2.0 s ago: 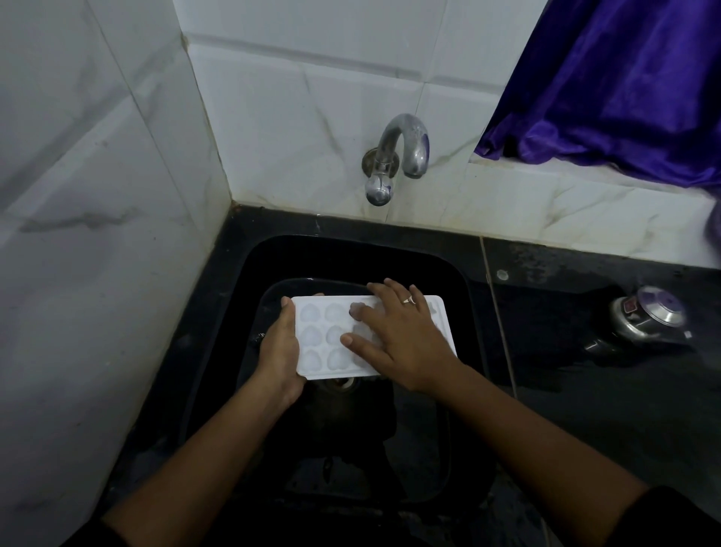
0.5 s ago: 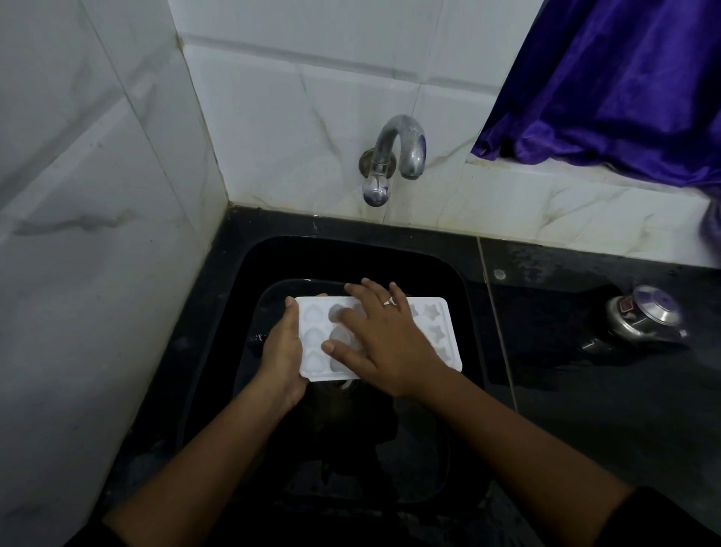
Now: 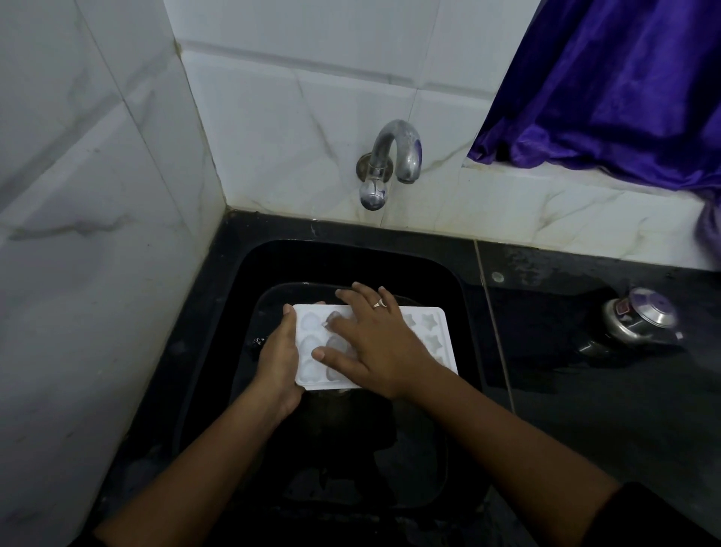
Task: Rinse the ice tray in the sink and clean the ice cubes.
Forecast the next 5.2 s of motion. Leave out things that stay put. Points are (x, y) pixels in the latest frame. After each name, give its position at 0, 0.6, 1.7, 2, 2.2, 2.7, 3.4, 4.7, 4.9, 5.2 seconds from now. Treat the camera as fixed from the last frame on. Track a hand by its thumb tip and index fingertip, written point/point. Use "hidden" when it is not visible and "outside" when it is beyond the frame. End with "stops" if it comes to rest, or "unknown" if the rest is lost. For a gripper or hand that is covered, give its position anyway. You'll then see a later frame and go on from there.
white plastic ice tray: (373, 346) (369, 346) (370, 346) (370, 346) (374, 344) (372, 349) (370, 349) (378, 353) (382, 358) (379, 361)
right hand: (322, 341)/(329, 327) (328, 341)/(332, 326) (328, 338)/(333, 326) (329, 336)/(332, 325) (322, 339)/(330, 328) (328, 335)/(332, 327) (320, 346)/(329, 330) (315, 346)/(317, 330) (312, 335)/(316, 330) (307, 344)/(315, 334)

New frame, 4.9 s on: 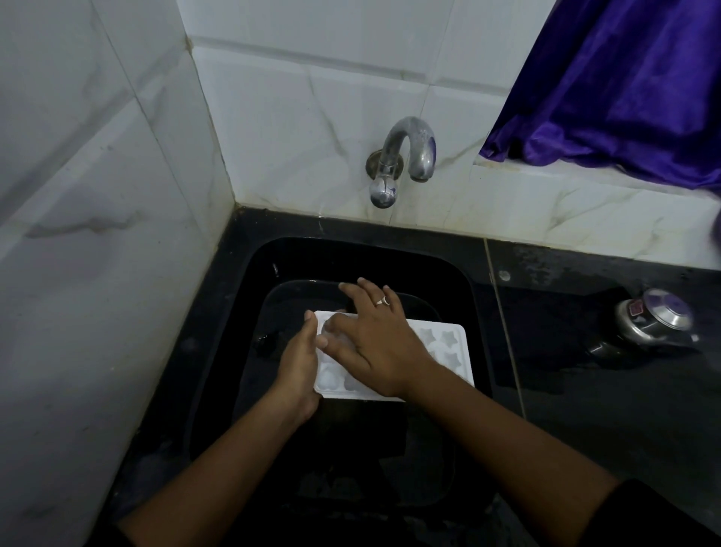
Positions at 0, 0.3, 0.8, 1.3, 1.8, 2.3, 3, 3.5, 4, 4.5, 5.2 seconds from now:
white plastic ice tray: (392, 358) (389, 360) (387, 358) (383, 352) (384, 350) (378, 349) (376, 346) (378, 347) (381, 349) (379, 342) (381, 349)
left hand: (309, 309)/(345, 328) (307, 310)/(343, 330) (306, 308)/(340, 326) (303, 308)/(336, 325) (303, 307)/(338, 325) (294, 306)/(331, 323) stops
right hand: (323, 334)/(325, 328) (317, 343)/(324, 333) (318, 338)/(321, 331) (317, 345)/(321, 332) (318, 337)/(322, 328) (307, 366)/(313, 351) (306, 369)/(311, 349) (307, 369)/(313, 349) (307, 361)/(314, 348) (304, 366)/(314, 348) (310, 356)/(318, 348)

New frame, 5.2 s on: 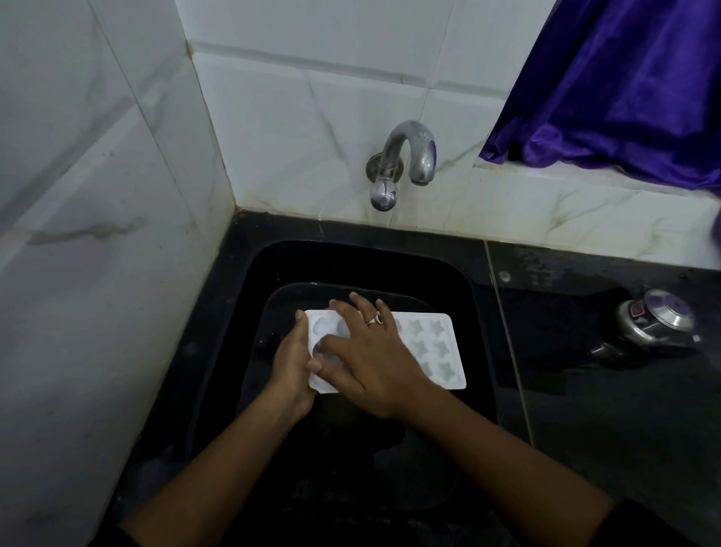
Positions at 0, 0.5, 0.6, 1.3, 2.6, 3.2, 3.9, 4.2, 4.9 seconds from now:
white plastic ice tray: (383, 352) (372, 339) (378, 344) (367, 338) (371, 344) (372, 350) (359, 342) stops
left hand: (297, 309)/(334, 326) (286, 304)/(323, 313) (291, 305)/(327, 316) (282, 303)/(321, 312) (283, 309)/(321, 319) (285, 312)/(322, 324) (271, 311)/(309, 313) (271, 310)/(310, 310) (273, 306)/(310, 307)
right hand: (312, 359)/(320, 351) (329, 362)/(338, 342) (323, 361)/(336, 345) (326, 362)/(332, 340) (322, 361)/(331, 346) (322, 361)/(331, 353) (337, 363)/(343, 342) (334, 363)/(343, 342) (341, 359)/(346, 337)

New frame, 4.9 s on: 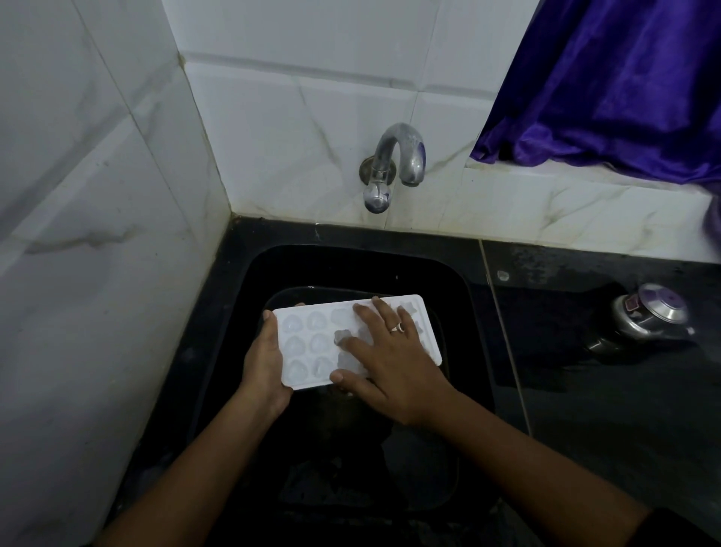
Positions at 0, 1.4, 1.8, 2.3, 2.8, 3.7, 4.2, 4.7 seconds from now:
right hand: (338, 361)/(343, 338) (333, 360)/(344, 344) (336, 357)/(343, 351) (339, 343)/(351, 349) (334, 359)/(341, 336) (355, 341)/(358, 331) (348, 327)/(367, 335) (348, 352)/(354, 332)

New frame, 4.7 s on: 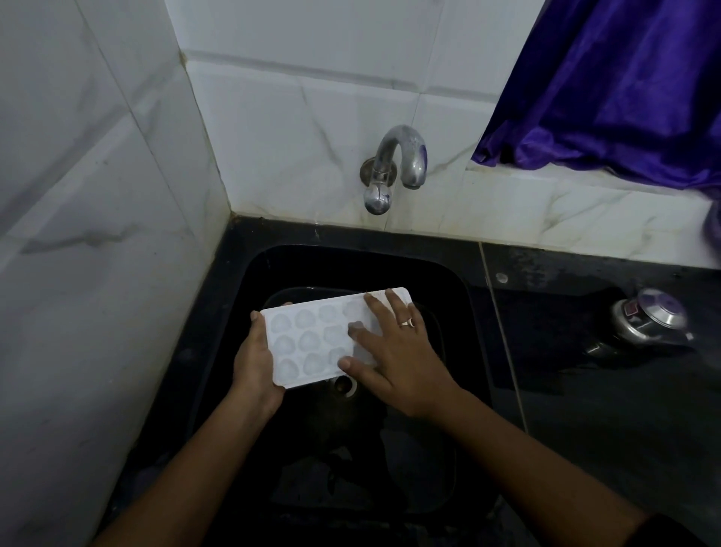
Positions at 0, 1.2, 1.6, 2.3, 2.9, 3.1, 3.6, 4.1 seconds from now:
right hand: (346, 354)/(353, 334) (375, 320)/(377, 339) (377, 336)/(371, 334) (376, 330)/(378, 332) (388, 347)/(388, 313) (391, 323)/(391, 314) (386, 318)/(387, 316) (395, 321)/(392, 330)

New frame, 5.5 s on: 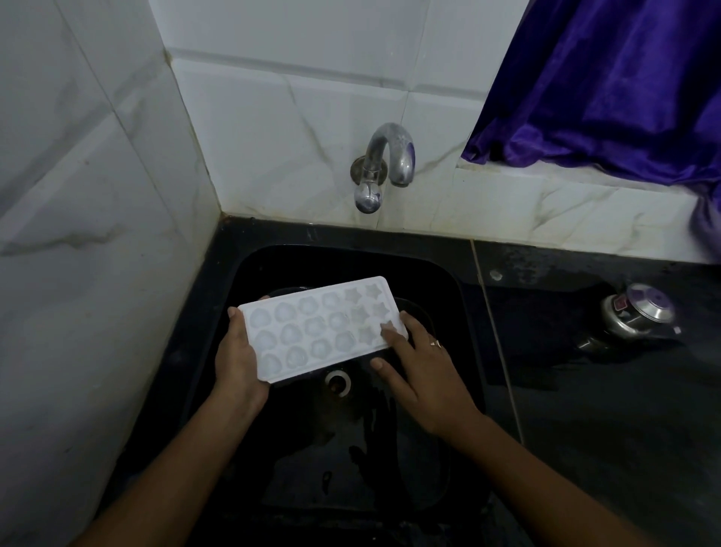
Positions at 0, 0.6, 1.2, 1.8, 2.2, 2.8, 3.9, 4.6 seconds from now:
white plastic ice tray: (323, 328) (326, 325) (344, 340) (362, 344) (373, 341) (366, 339) (374, 332) (377, 340)
left hand: (237, 306)/(274, 301) (238, 306)/(276, 303) (253, 317)/(291, 311) (275, 345)/(312, 336) (283, 342)/(315, 331) (278, 336)/(313, 324) (285, 333)/(320, 321) (288, 340)/(319, 327)
right hand: (381, 353)/(387, 327) (382, 331)/(383, 332) (403, 338)/(409, 350) (419, 368)/(427, 334) (422, 369)/(432, 320) (419, 352)/(407, 339) (418, 342)/(412, 333) (418, 360)/(414, 345)

